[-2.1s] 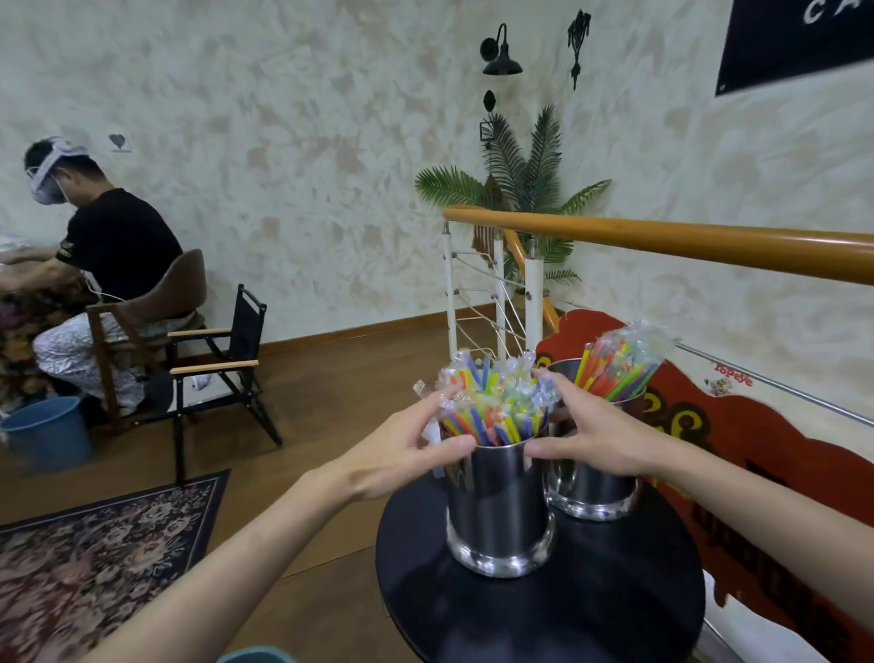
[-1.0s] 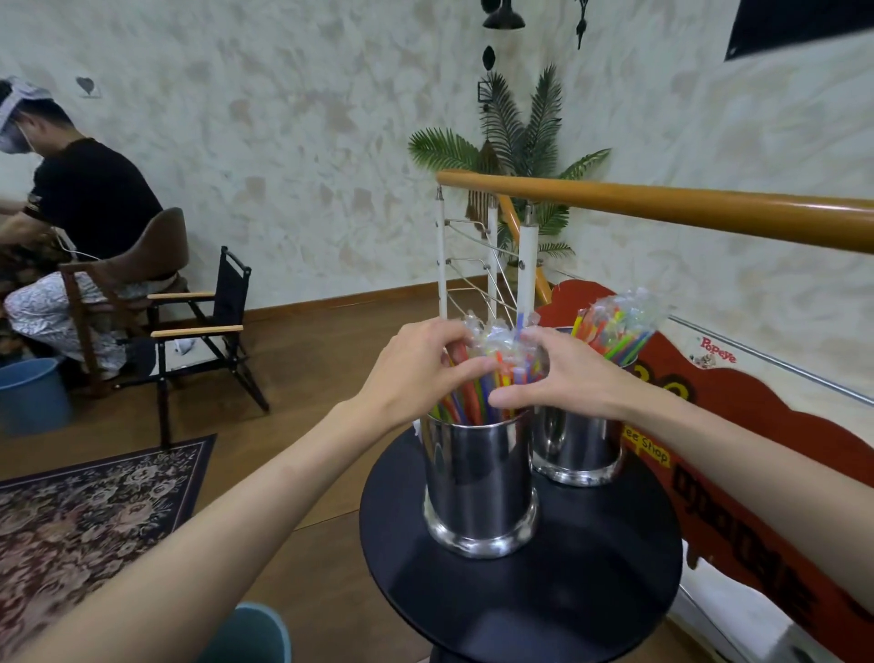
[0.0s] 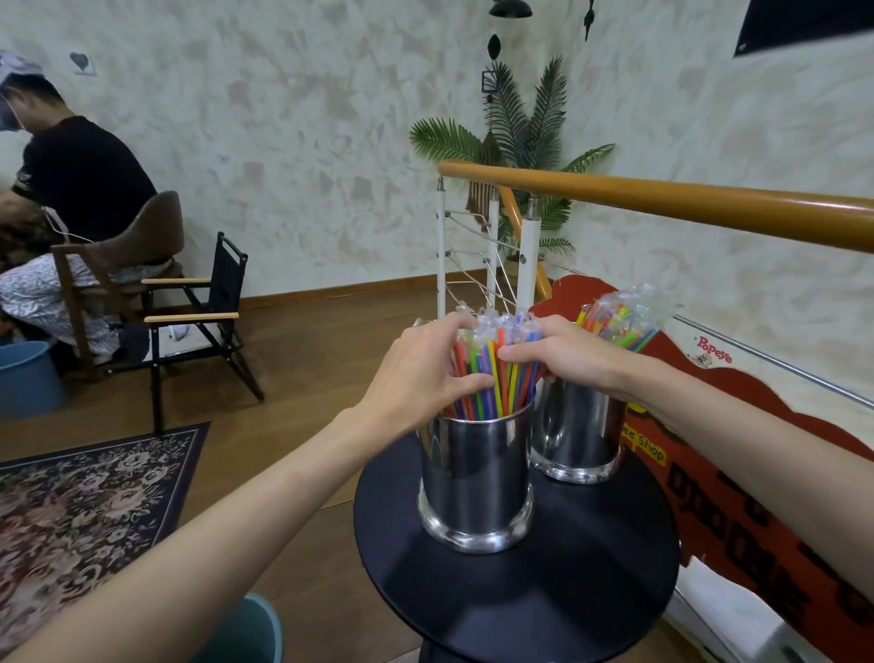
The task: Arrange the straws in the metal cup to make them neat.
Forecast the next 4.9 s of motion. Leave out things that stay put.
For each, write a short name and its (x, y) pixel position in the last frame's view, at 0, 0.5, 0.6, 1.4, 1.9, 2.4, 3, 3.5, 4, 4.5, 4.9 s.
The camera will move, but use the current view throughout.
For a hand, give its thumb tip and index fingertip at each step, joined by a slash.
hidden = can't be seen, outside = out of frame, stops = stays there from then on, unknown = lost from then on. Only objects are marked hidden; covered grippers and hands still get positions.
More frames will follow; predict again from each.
large bunch of wrapped colorful straws: (492, 366) (492, 365) (489, 366) (473, 370) (472, 369) (473, 368) (489, 367) (491, 357) (479, 367) (465, 369) (456, 356)
left hand: (499, 374)/(480, 318) (507, 379)/(479, 326) (499, 374)/(475, 307) (455, 378)/(450, 359) (444, 381)/(450, 381) (445, 348)/(445, 336) (484, 370)/(452, 300) (506, 299)/(502, 327) (477, 340)/(413, 294) (441, 430)/(442, 383) (434, 411)/(423, 369)
right hand: (501, 346)/(491, 355) (472, 356)/(498, 370) (478, 354)/(506, 371) (493, 351)/(499, 367) (496, 349)/(513, 368) (491, 351)/(498, 377) (492, 414)/(526, 314) (476, 371)/(492, 302) (474, 393)/(525, 293) (490, 442)/(487, 375) (489, 408)/(480, 378)

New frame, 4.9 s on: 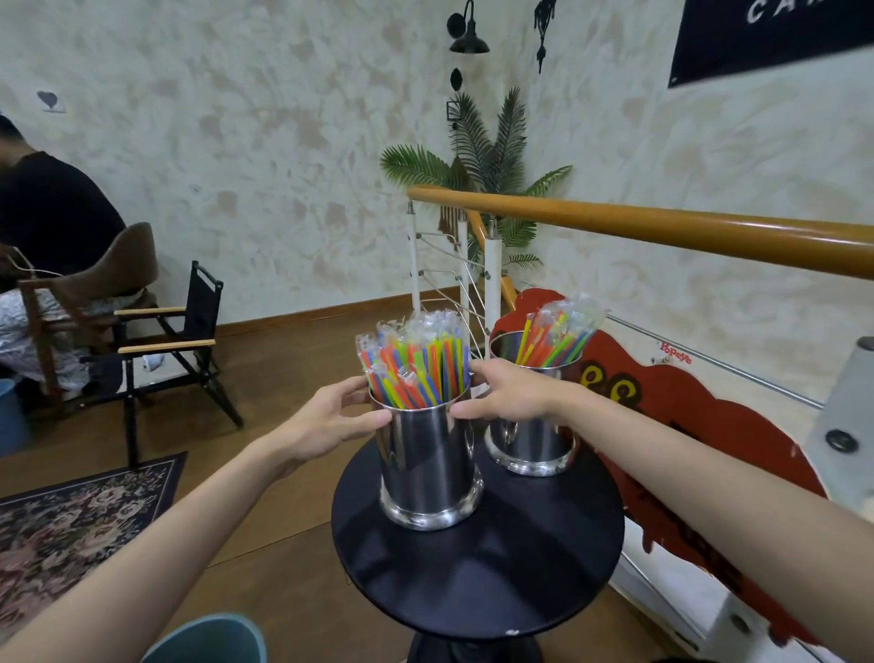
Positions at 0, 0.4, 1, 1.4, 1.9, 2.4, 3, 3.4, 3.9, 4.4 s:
steel cup, less full: (533, 413) (533, 413) (536, 413) (535, 413) (554, 457) (547, 493) (544, 505) (546, 504) (549, 510) (538, 500)
smaller bunch of wrapped colorful straws: (557, 335) (557, 335) (561, 336) (557, 335) (587, 364) (591, 391) (581, 395) (569, 389) (560, 392) (562, 380)
left hand: (397, 413)/(389, 378) (402, 419)/(393, 374) (433, 449)/(409, 379) (430, 450)/(409, 383) (424, 443)/(398, 382) (419, 433)/(366, 359) (556, 486)/(496, 377) (540, 465)/(524, 398) (556, 443)/(510, 385) (563, 407)/(533, 396)
right hand: (448, 408)/(441, 383) (519, 415)/(519, 412) (537, 397)/(600, 333) (524, 405)/(577, 335) (555, 449)/(575, 370) (567, 489)/(574, 394) (594, 497)/(562, 401) (599, 475)/(583, 411) (591, 459)/(579, 400) (587, 422)/(596, 426)

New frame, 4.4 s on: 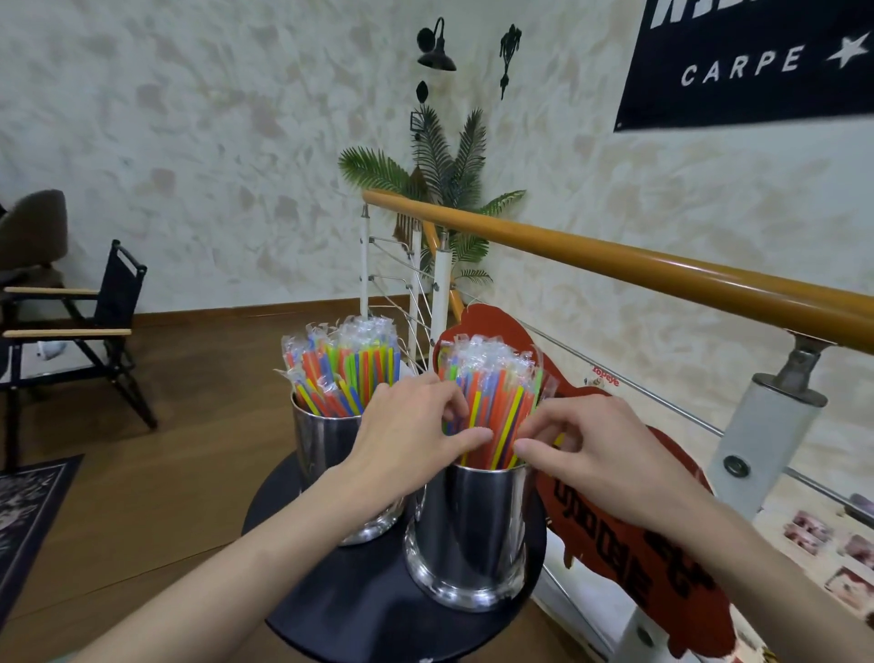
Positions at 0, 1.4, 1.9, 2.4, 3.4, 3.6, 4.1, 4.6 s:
smaller bunch of wrapped colorful straws: (492, 401) (469, 400) (469, 406) (473, 406) (469, 403) (468, 403) (474, 404) (480, 405)
yellow straw: (474, 413) (447, 370) (431, 402) hidden hidden hidden hidden hidden
red straw: hidden hidden hidden (477, 414) (479, 377) (479, 378) (492, 371) (593, 295)
left hand: (494, 426)/(465, 414) (457, 319)/(446, 304) (436, 415)/(440, 389) (474, 413)/(453, 410) (472, 428)/(459, 428) (470, 423)/(460, 430) (471, 420)/(448, 380) (471, 422)/(454, 377)
right hand: (515, 442)/(523, 447) (480, 379)/(465, 373) (482, 398)/(482, 366) (483, 402)/(500, 380) (473, 375)/(492, 368) (472, 381)/(477, 377) (496, 381)/(481, 361) (528, 306)/(518, 302)

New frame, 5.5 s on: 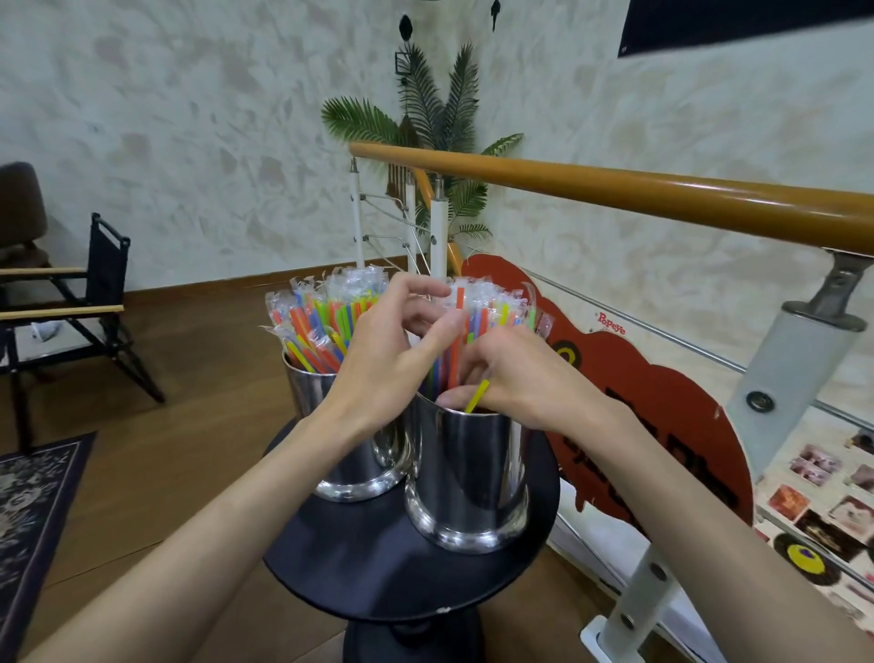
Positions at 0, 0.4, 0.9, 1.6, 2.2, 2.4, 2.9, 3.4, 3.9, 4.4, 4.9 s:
smaller bunch of wrapped colorful straws: (489, 338) (477, 344) (478, 346) (476, 345) (476, 345) (478, 344) (478, 350) (483, 351) (482, 347) (478, 351) (484, 329)
green and blue straw pair: hidden hidden hidden (468, 361) (464, 356) (467, 354) (474, 326) (476, 319) (562, 263) (497, 285) (446, 336)
left hand: (459, 317)/(451, 300) (474, 348)/(452, 354) (460, 364)/(456, 307) (473, 358)/(450, 362) (468, 347)/(455, 344) (468, 338)/(457, 337) (483, 372)/(456, 382) (481, 369)/(462, 372) (453, 358)/(468, 327) (442, 330)/(458, 292) (459, 313)/(448, 278)
right hand: (434, 403)/(464, 397) (466, 377)/(474, 378) (461, 378)/(491, 379) (457, 370)/(478, 372) (457, 371)/(476, 367) (454, 379)/(479, 361) (470, 335)/(490, 327) (491, 330)/(461, 320) (577, 223)/(572, 204) (463, 323)/(468, 333) (433, 400)/(468, 410)

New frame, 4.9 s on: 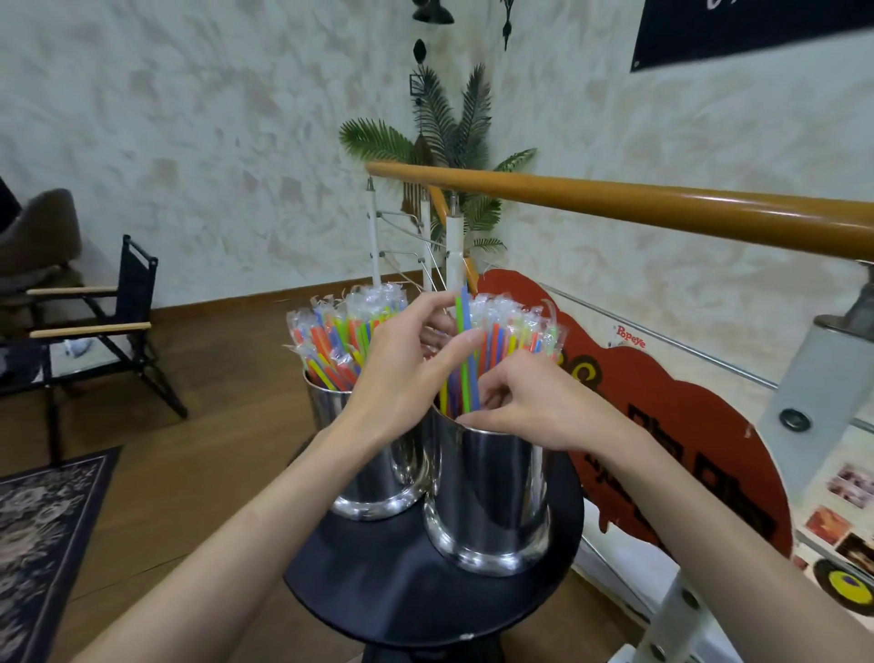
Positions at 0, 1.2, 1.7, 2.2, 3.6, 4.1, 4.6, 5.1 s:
smaller bunch of wrapped colorful straws: (504, 346) (498, 364) stops
left hand: (479, 330)/(467, 295) (482, 364)/(464, 369) (498, 371)/(471, 355) (484, 375)/(462, 350) (493, 379)/(480, 373) (490, 394)/(473, 385) (493, 385)/(476, 382) (495, 377)/(471, 382)
right hand: (453, 417)/(489, 427) (506, 376)/(522, 381) (493, 379)/(513, 386) (499, 366)/(525, 372) (491, 366)/(511, 385) (486, 364)/(514, 378) (507, 361)/(516, 371) (498, 367)/(504, 375)

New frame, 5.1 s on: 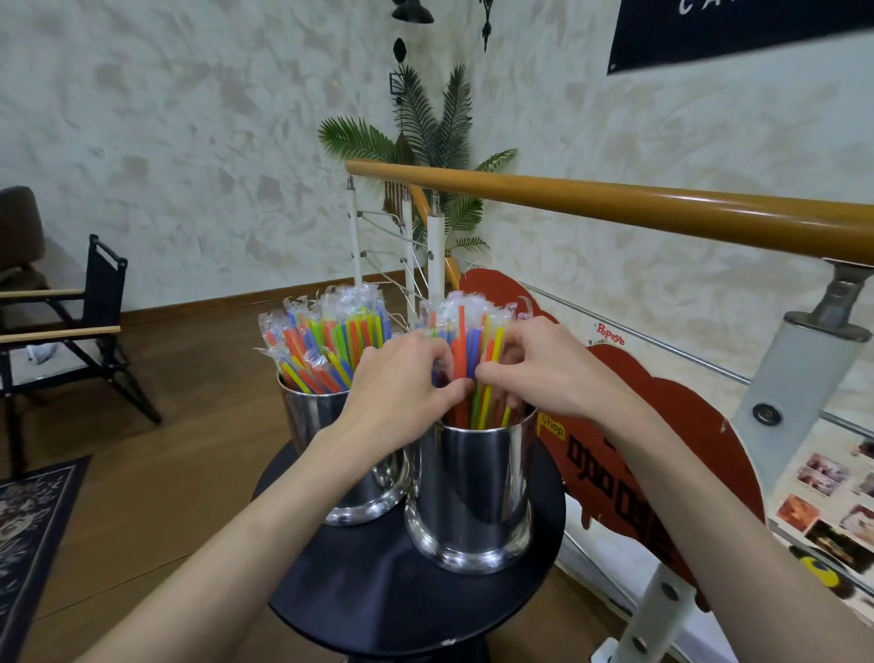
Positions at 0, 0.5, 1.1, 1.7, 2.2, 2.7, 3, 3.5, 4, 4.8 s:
small bunch of red and yellow straws: hidden (476, 373) (463, 327) (463, 310) (498, 315) (568, 270) (506, 292) (448, 348) (428, 375) hidden
left hand: (475, 379)/(452, 385) (485, 395)/(467, 381) (479, 350)/(457, 372) (485, 344)/(456, 372) (474, 329)/(461, 375) (453, 345)/(463, 336) (452, 354)/(450, 310) (443, 307)/(444, 272) (433, 324)/(443, 320) (423, 357)/(442, 320)
right hand: (478, 368)/(484, 377) (460, 372)/(471, 378) (476, 320)/(475, 313) (497, 322)/(450, 306) (504, 313)/(479, 289) (509, 264)/(510, 239) (468, 322)/(489, 341) (423, 407)/(483, 412) (437, 372)/(459, 404) (437, 371)/(454, 383)

